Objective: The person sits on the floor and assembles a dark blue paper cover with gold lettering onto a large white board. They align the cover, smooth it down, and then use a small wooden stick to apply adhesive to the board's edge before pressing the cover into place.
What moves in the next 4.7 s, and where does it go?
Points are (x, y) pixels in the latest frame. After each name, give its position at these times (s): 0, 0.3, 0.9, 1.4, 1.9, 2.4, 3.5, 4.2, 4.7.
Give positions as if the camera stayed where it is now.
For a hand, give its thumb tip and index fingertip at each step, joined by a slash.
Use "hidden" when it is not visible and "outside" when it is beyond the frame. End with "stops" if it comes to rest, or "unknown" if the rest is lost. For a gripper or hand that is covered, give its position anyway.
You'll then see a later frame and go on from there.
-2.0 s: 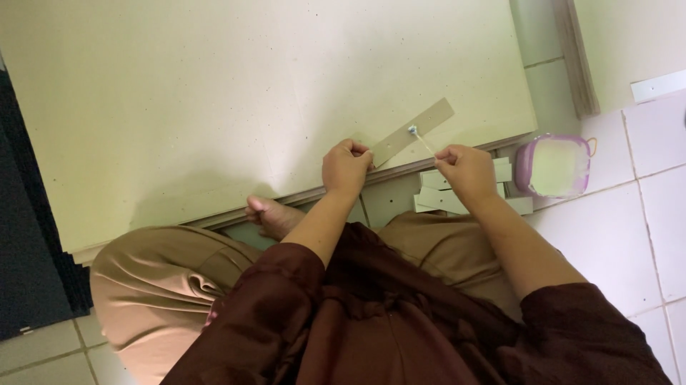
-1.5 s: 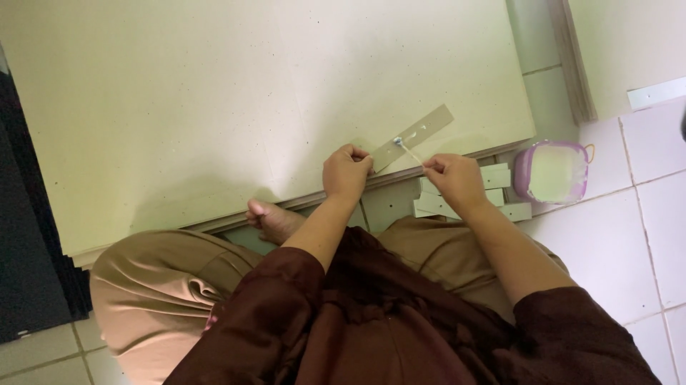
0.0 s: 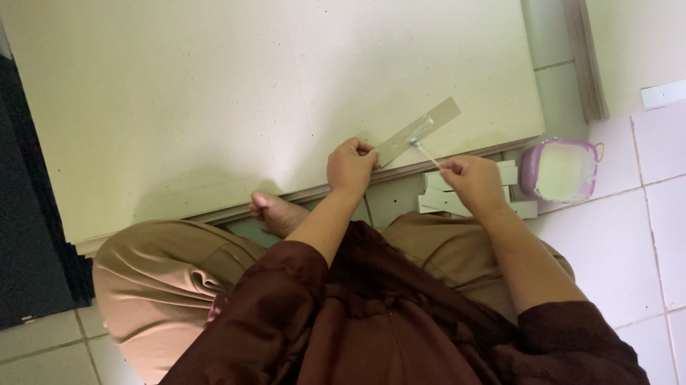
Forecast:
white cardboard strip with two holes: (417, 133) (417, 132) (416, 131) (417, 130) (416, 133) (415, 130) (415, 131) (413, 125) (399, 150)
small wooden glue stick with blue tip: (427, 154) (416, 160) (406, 152) (414, 148) (412, 148) (440, 136) (412, 151) (539, 143) (566, 192)
left hand: (374, 159)/(375, 155) (375, 159)/(376, 155) (375, 158)/(376, 154) (374, 158)/(375, 155) (375, 158)/(375, 155) (374, 156)/(375, 154) (375, 157)/(375, 155) (371, 147)/(370, 148) (343, 175)/(342, 173)
right hand: (445, 171)/(443, 169) (437, 173)/(436, 168) (425, 165)/(422, 161) (432, 166)/(430, 163) (430, 161)/(429, 160) (451, 156)/(450, 153) (430, 166)/(428, 163) (549, 170)/(549, 165) (583, 193)/(587, 196)

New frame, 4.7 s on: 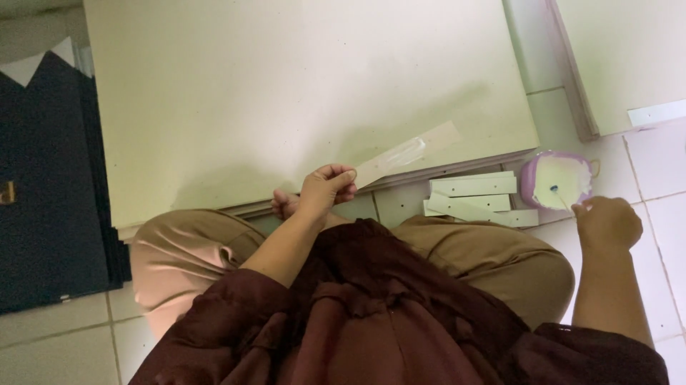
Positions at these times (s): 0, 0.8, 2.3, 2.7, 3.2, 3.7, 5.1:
white cardboard strip with two holes: (404, 154) (295, 185) (217, 172) (207, 197) (221, 187) (228, 161) (197, 201)
small wooden glue stick with blue tip: (564, 202) (554, 212) (554, 212) (554, 212) hidden hidden hidden
large white board sheet: (313, 92) (313, 92) (313, 92) (313, 92) (313, 92) (284, 104) (282, 122)
left hand: (356, 174)/(354, 174) (213, 226)/(220, 223) (205, 231)/(177, 213) (169, 207)/(169, 199) (136, 198)/(113, 191) (114, 200)/(124, 202) (164, 212)/(181, 212)
right hand: (581, 205)/(586, 209) (339, 200)/(337, 195) (221, 221)/(224, 226) (240, 199)/(235, 167) (252, 186)/(243, 167) (257, 180)/(257, 157) (237, 205)/(224, 188)

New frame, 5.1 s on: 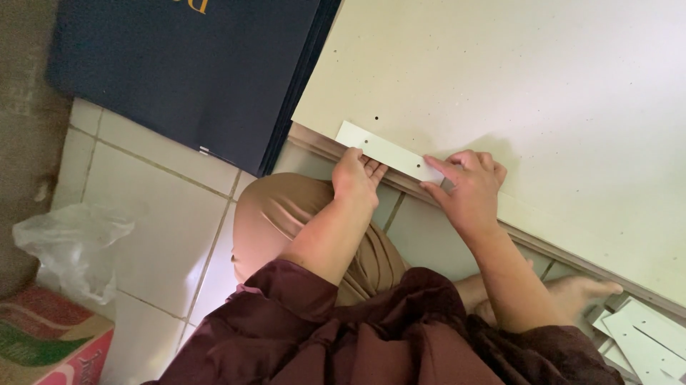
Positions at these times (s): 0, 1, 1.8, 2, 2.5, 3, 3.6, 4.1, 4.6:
large white board sheet: (509, 107) (510, 112) (508, 119) (507, 122) (508, 124) (509, 120) (518, 122) stops
left hand: (359, 149)/(363, 150) (360, 148)/(360, 148) (397, 158)/(389, 160) (402, 163)/(392, 164) (402, 162)/(390, 163) (402, 162)/(390, 164) (379, 141)/(374, 145) (384, 145)/(378, 148) (386, 147)/(381, 153)
right hand: (426, 185)/(428, 160) (426, 186)/(434, 158) (426, 185)/(428, 173) (427, 185)/(428, 173) (427, 185)/(428, 173) (411, 183)/(415, 171) (420, 173)/(419, 177) (407, 176)/(412, 162) (411, 192)/(409, 202)

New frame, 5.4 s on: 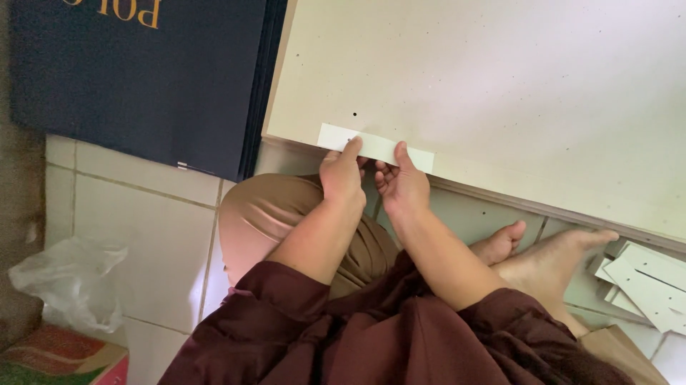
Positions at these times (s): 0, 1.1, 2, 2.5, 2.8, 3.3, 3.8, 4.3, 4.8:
large white board sheet: (489, 96) (503, 97) (499, 97) (509, 96) (506, 96) (502, 98) (506, 95) stops
left hand: (362, 137)/(359, 146) (381, 143)/(374, 159) (384, 143)/(371, 157) (375, 143)/(369, 153) (376, 128)/(367, 144) (367, 127)/(358, 146) (385, 143)/(374, 159) (379, 145)/(372, 156) (370, 140)/(367, 151)
right hand: (402, 140)/(393, 156) (397, 143)/(392, 161) (390, 149)/(386, 167) (392, 143)/(388, 162) (392, 147)/(390, 163) (396, 142)/(395, 159) (400, 143)/(394, 160) (389, 146)/(387, 162) (385, 147)/(386, 159)

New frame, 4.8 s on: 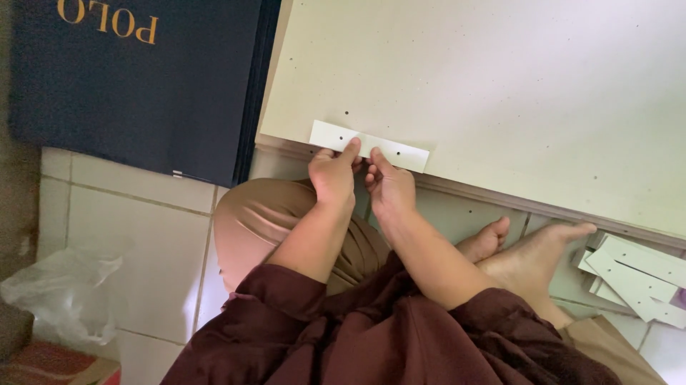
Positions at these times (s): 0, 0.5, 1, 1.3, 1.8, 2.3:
left hand: (359, 142)/(356, 153) (358, 131)/(349, 142) (346, 123)/(340, 138) (339, 124)/(336, 136) (343, 140)/(345, 149) (351, 145)/(351, 151)
right hand: (373, 149)/(375, 160) (384, 143)/(385, 159) (388, 137)/(388, 155) stops

